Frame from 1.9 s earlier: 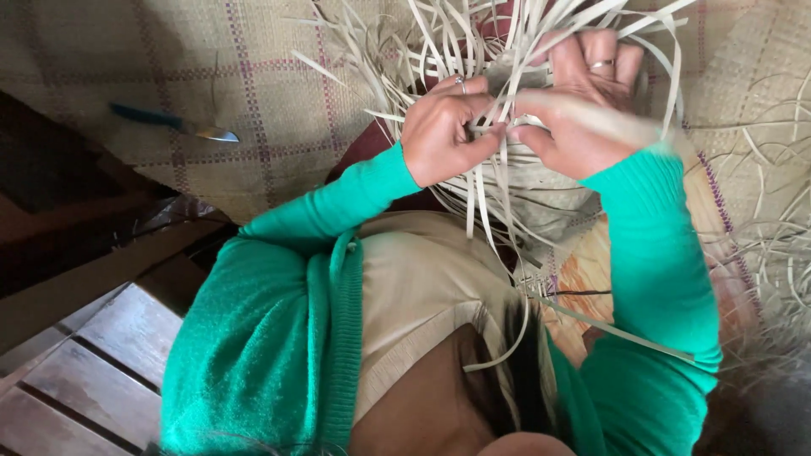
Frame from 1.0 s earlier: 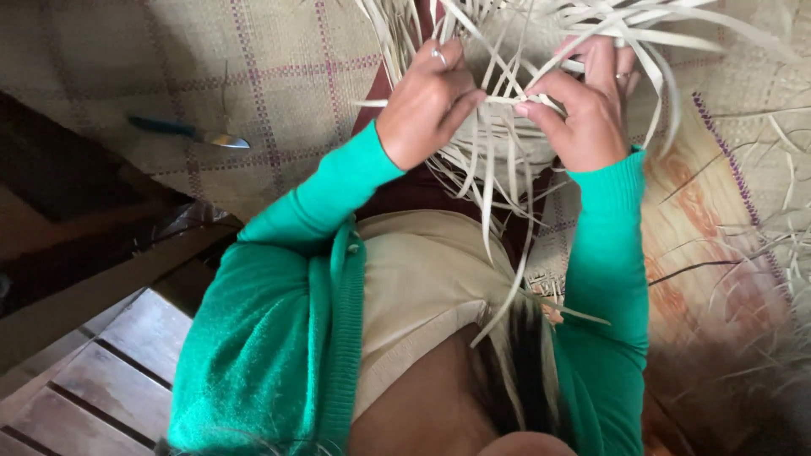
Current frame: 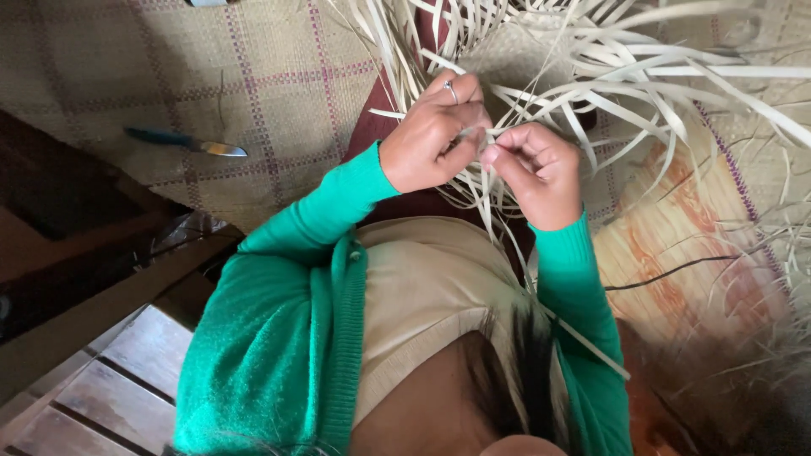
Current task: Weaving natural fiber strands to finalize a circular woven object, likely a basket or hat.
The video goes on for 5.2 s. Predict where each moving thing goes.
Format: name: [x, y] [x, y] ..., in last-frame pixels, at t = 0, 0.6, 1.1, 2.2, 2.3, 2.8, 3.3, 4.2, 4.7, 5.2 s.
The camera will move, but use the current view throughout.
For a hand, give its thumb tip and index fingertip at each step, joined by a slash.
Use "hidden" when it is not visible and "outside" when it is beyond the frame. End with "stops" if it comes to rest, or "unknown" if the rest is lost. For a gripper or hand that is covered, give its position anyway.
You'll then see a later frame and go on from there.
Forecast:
partly woven straw basket: [520, 95] [518, 103] [517, 108] [529, 106] [528, 104] [520, 104] [525, 107] stops
left hand: [474, 136]/[482, 135] [473, 143]/[480, 136] [467, 148]/[473, 143] [480, 130]/[479, 135] [481, 131]/[485, 136] [481, 132]/[481, 135] [486, 148]/[489, 148] [490, 128]/[487, 124] [488, 127]/[481, 121] [486, 127]/[493, 123]
right hand: [494, 157]/[496, 152] [508, 152]/[499, 137] [501, 147]/[508, 144] [535, 153]/[534, 146] [528, 144]/[526, 132] [490, 151]/[503, 125] [503, 148]/[509, 128] [507, 136]/[511, 135] [510, 124]/[531, 101] [504, 138]/[507, 130]

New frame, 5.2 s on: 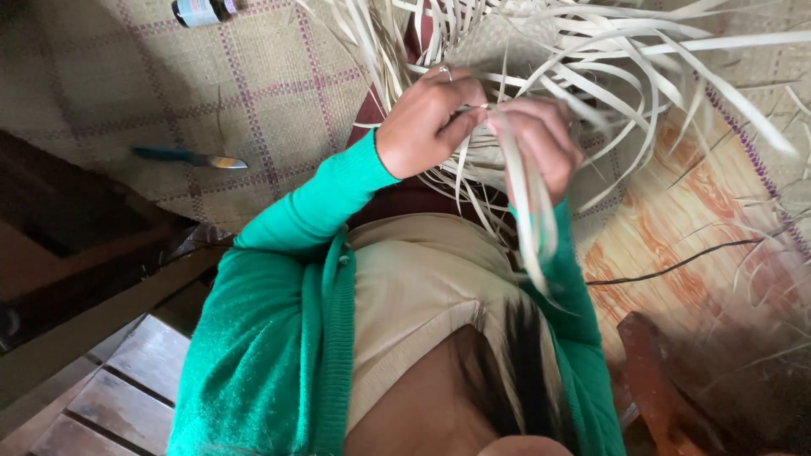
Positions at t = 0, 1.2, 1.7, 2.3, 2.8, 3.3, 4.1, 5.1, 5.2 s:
partly woven straw basket: [509, 95] [488, 94] [484, 93] [485, 95] [477, 96] [473, 93] [462, 83] [470, 88] [477, 91]
left hand: [470, 117]/[477, 113] [464, 119]/[472, 114] [451, 120]/[468, 118] [472, 122]/[467, 120] [478, 120]/[478, 118] [470, 110]/[465, 109] [480, 47]/[468, 74] [478, 76]/[447, 102] [484, 84]/[439, 110]
right hand: [489, 128]/[490, 119] [491, 117]/[487, 85] [471, 136]/[475, 125] [492, 107]/[488, 96] [499, 107]/[496, 86] [493, 141]/[498, 130] [423, 202]/[426, 190] [554, 267]/[522, 237] [562, 262]/[550, 233]

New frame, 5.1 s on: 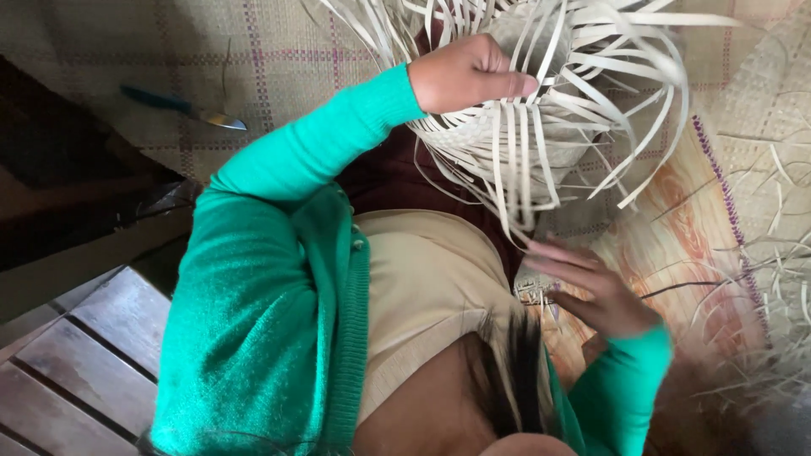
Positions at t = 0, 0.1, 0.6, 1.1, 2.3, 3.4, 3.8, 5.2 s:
partly woven straw basket: [513, 99] [521, 103] [527, 107] [530, 104] [542, 107] [552, 118] [546, 117] [530, 111]
left hand: [524, 89]/[486, 108] [529, 98]/[477, 115] [484, 137]/[493, 122] [505, 141]/[501, 127] [513, 125]/[512, 112] [524, 133]/[522, 127] [523, 130]/[522, 125] [505, 106]/[489, 113]
right hand: [555, 286]/[532, 253] [570, 283]/[566, 254] [556, 124]/[557, 111] [525, 131]/[515, 117] [538, 132]/[550, 117] [586, 130]/[589, 124] [578, 124]/[583, 121] [565, 126]/[575, 117]

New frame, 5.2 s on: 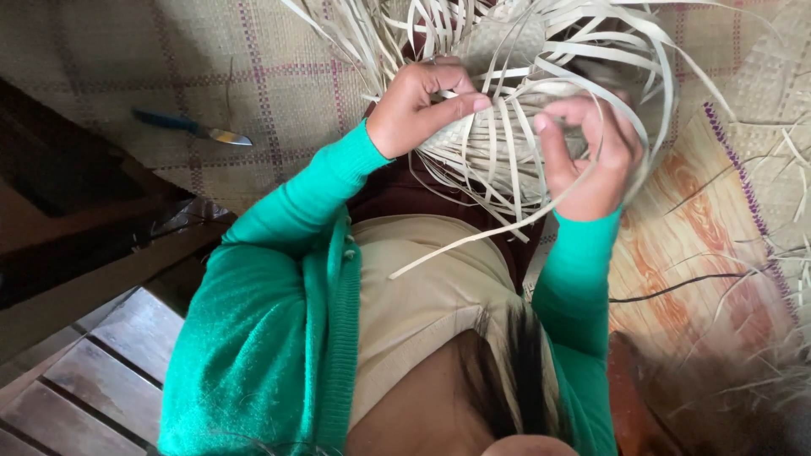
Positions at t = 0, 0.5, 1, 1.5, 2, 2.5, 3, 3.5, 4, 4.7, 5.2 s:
partly woven straw basket: [507, 108] [500, 112] [497, 101] [500, 95] [511, 99] [511, 94] [482, 95] [485, 102] [507, 111] [497, 122] [498, 117]
left hand: [483, 105]/[468, 113] [495, 105]/[463, 120] [507, 101]/[464, 132] [500, 91]/[483, 107] [513, 68]/[474, 106] [457, 65]/[468, 43] [475, 80]/[468, 63] [475, 104]/[465, 94] [506, 115]/[502, 113] [515, 115]/[501, 106] [530, 100]/[496, 109]
right hand: [543, 119]/[551, 110] [509, 17]/[502, 22] [533, 91]/[519, 91] [517, 94]/[521, 83] [549, 53]/outside [515, 100]/[518, 72] [491, 117]/[502, 91] [490, 106]/[512, 68] [559, 103]/[544, 84] [544, 137]/[567, 108] [546, 141]/[552, 127]

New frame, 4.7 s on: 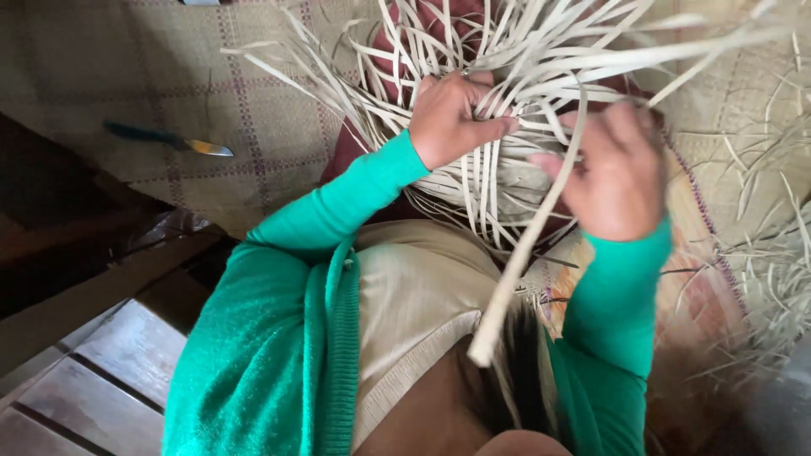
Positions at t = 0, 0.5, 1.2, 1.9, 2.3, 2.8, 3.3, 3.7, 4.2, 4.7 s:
partly woven straw basket: [494, 137] [494, 130] [494, 123] [504, 119] [506, 125] [513, 128] [516, 136] stops
left hand: [512, 130]/[498, 120] [526, 114]/[492, 121] [469, 108]/[467, 107] [479, 145]/[485, 139] [486, 155]/[491, 137] [488, 152]/[489, 143] [489, 152]/[491, 151] [490, 145]/[485, 148] [486, 134]/[492, 136] [494, 140]/[494, 143]
right hand: [542, 153]/[564, 125] [545, 160]/[551, 146] [503, 138]/[494, 139] [499, 154]/[497, 149] [507, 162]/[504, 154] [520, 150]/[511, 147] [512, 150]/[525, 149] [534, 140]/[539, 139] [570, 137]/[576, 123] [526, 147]/[526, 124]

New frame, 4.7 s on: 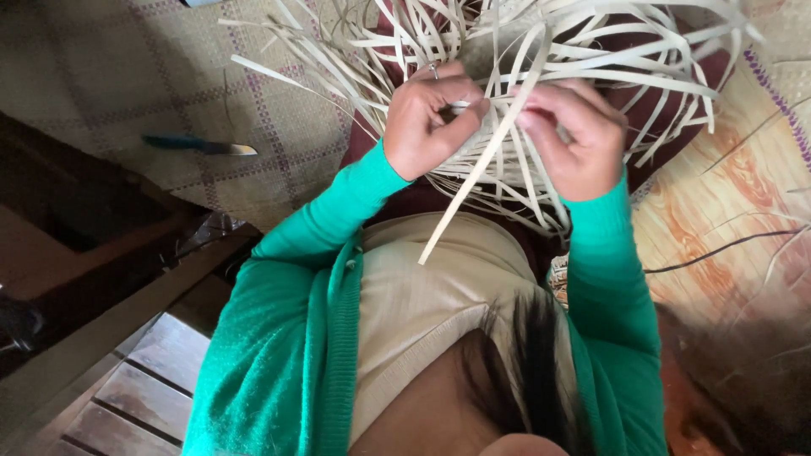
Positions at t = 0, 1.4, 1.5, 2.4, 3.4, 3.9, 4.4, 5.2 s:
partly woven straw basket: [501, 104] [500, 94] [502, 95] [500, 107] [478, 113] [482, 103] [485, 93] [486, 96]
left hand: [478, 113]/[479, 115] [484, 96]/[471, 111] [487, 98]/[480, 108] [477, 110]/[469, 115] [480, 96]/[479, 96] [467, 121]/[449, 120] [455, 92]/[453, 105] [472, 104]/[474, 82]
right hand: [517, 114]/[512, 88] [485, 139]/[492, 128] [488, 136]/[505, 124] [583, 26]/[564, 23] [491, 74]/[486, 75] [474, 55]/[466, 57] [459, 141]/[462, 126] [484, 74]/[469, 66]

